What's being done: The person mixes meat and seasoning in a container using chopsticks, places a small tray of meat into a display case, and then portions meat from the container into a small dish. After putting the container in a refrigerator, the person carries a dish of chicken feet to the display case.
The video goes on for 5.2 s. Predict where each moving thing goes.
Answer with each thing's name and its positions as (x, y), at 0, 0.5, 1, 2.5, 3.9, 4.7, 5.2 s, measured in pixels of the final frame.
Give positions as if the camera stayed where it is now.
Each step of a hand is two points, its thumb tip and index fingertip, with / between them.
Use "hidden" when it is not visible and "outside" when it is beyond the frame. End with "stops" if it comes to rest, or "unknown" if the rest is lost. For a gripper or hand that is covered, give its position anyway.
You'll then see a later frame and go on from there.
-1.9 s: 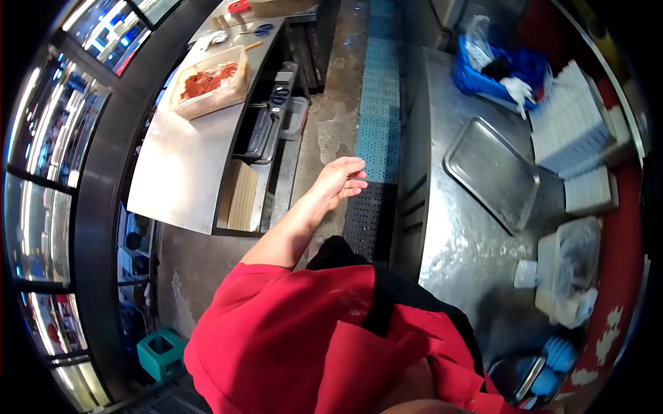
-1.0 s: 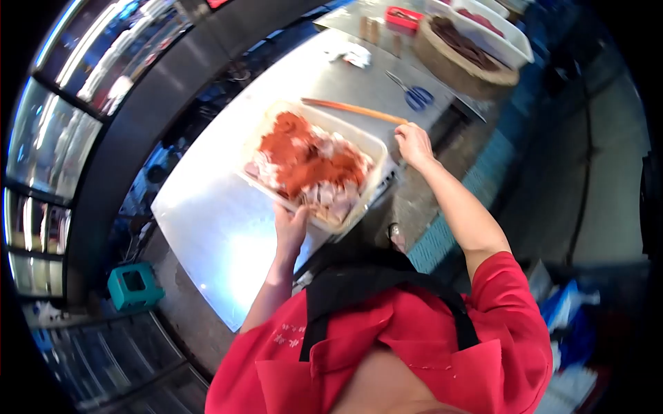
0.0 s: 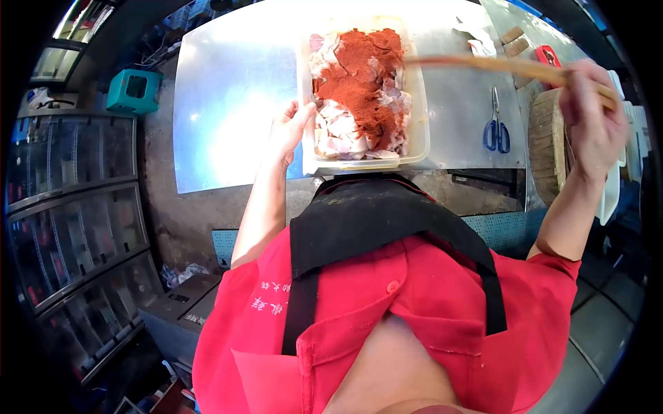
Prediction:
translucent plastic container of seasoned meat: (362, 95) (317, 86) (339, 93) (348, 103) (230, 139) (118, 186) (109, 148)
pair of long wooden chopsticks: (513, 68) (431, 80) (372, 171) (416, 155) (292, 96) (133, 172) (120, 132)
left hand: (312, 105)/(314, 101) (301, 103)/(298, 101) (299, 100)/(301, 100) (307, 106)/(303, 102) (229, 140)/(232, 138) (134, 160)/(135, 171) (136, 131)/(136, 130)
right hand: (575, 74)/(567, 62) (427, 84)/(419, 80) (364, 156)/(359, 150) (417, 144)/(406, 138) (279, 85)/(268, 88) (133, 167)/(135, 162) (134, 118)/(135, 114)

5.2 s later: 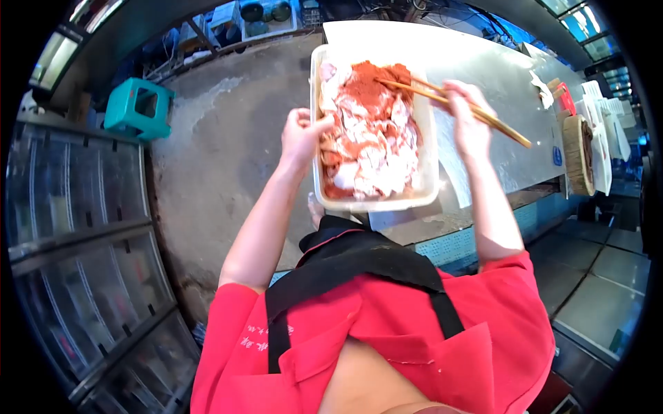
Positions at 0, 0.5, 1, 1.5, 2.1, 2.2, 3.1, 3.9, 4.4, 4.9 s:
translucent plastic container of seasoned meat: (373, 129) (362, 108) (291, 27) outside outside outside (565, 105) (577, 73) (579, 66) (576, 67)
pair of long wooden chopsticks: (456, 105) (429, 92) outside outside outside outside (588, 120) (599, 91) (590, 82) (593, 82)
left hand: (327, 119)/(316, 117) (306, 59)/(325, 51) outside outside outside outside (601, 92)/(596, 95) (595, 58)/(592, 61) (597, 62)/(594, 63) (591, 62)/(589, 65)
right hand: (453, 92)/(445, 85) (401, 18)/(392, 14) outside outside outside outside (612, 108)/(611, 107) (607, 77)/(606, 76) (602, 75)/(601, 74) (601, 75)/(601, 73)

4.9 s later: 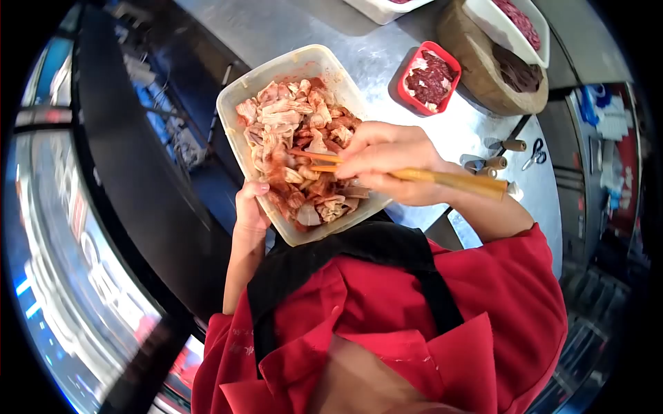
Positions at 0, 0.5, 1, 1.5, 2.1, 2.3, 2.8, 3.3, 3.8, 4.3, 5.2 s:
translucent plastic container of seasoned meat: (302, 145) (272, 8) (300, 2) stops
pair of long wooden chopsticks: (399, 171) (279, 27) (278, 1) stops
small red tray of dark meat: (429, 79) (429, 79) (429, 79) (419, 78) (359, 168) (358, 254) (261, 394) (217, 387) (210, 388) stops
small black tray of meat: (247, 376) (247, 376) (247, 376) (247, 376) (247, 376) (247, 376) (247, 376) (247, 376) (247, 376) (247, 376) outside
left hand: (261, 188)/(281, 165) outside outside (452, 68)/(441, 64) (347, 288)/(339, 268) (354, 363)/(349, 349) outside/(295, 413) (218, 403)/(221, 398) (230, 406)/(234, 400) (258, 397)/(261, 393) (222, 329)/(231, 340)
right hand: (360, 175)/(343, 179) outside (409, 19)/(411, 6) (481, 89)/(475, 88) (407, 197)/(394, 187) (393, 232)/(389, 219) (393, 238)/(390, 230) (359, 226)/(360, 218) (345, 235)/(347, 229) (364, 244)/(366, 237) (341, 159)/(345, 165)

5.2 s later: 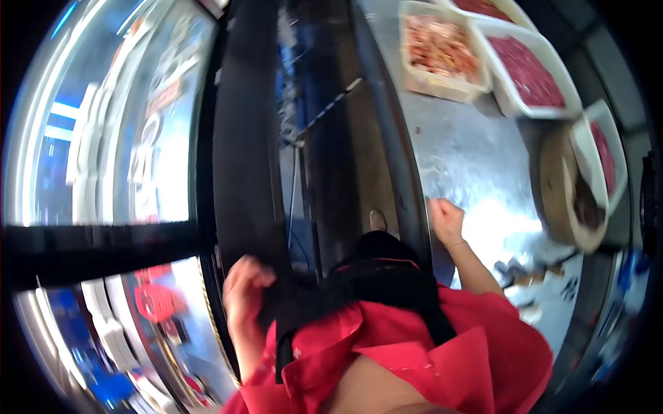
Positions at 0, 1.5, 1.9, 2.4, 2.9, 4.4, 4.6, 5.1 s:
pair of long wooden chopsticks: (452, 50) (452, 50) (440, 50) (480, 4) (496, 32) (512, 63) (494, 68) (475, 32)
left hand: (253, 263)/(253, 278) (370, 157)/(367, 147) (399, 90)/(400, 81) outside outside outside stops
right hand: (439, 202)/(439, 208) (539, 143)/(541, 142) (465, 16)/(461, 3) outside outside outside outside outside

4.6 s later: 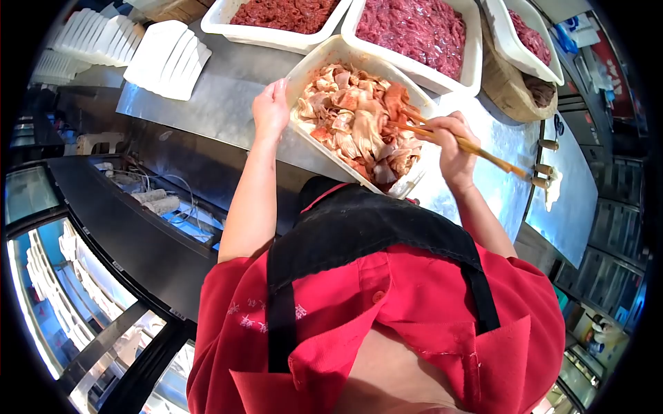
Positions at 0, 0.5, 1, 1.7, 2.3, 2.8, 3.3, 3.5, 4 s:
pair of long wooden chopsticks: (466, 146) (393, 86) (484, 139) (414, 71) (384, 106) (509, 131) (477, 142) (462, 131) (471, 125)
left hand: (282, 81)/(284, 83) (286, 77)/(288, 77) (288, 82)/(288, 82) (285, 84)/(286, 85) (293, 92)/(294, 93) (296, 90)/(297, 91) (300, 85)/(300, 87) stops
right hand: (440, 129)/(431, 126) (362, 78)/(356, 80) (466, 133)/(455, 135) (387, 64)/(379, 66) (365, 111)/(354, 108) (497, 125)/(487, 122) (465, 128)/(456, 130) (445, 112)/(437, 115) (450, 122)/(442, 126)

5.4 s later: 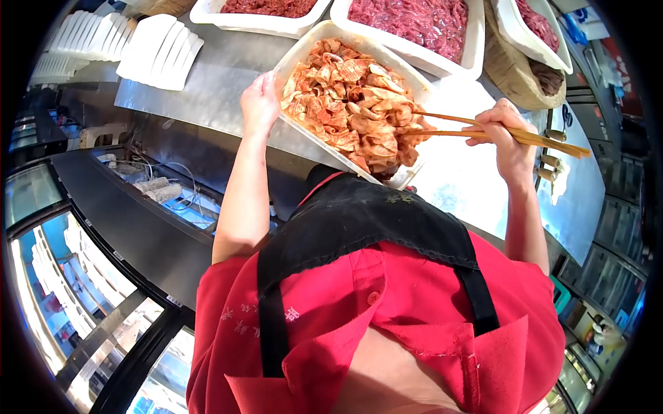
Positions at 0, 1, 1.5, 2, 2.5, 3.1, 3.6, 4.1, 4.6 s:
pair of long wooden chopsticks: (495, 131) (425, 101) (437, 80) (436, 143) (416, 82) (356, 96) (392, 69) (475, 118) (448, 189)
right hand: (487, 125)/(478, 125) (392, 98)/(382, 101) (399, 68)/(394, 69) (401, 130)/(394, 133) (394, 73)/(386, 73) (327, 101)/(317, 100) (350, 64)/(343, 61) (452, 109)/(440, 107) (427, 175)/(417, 175)

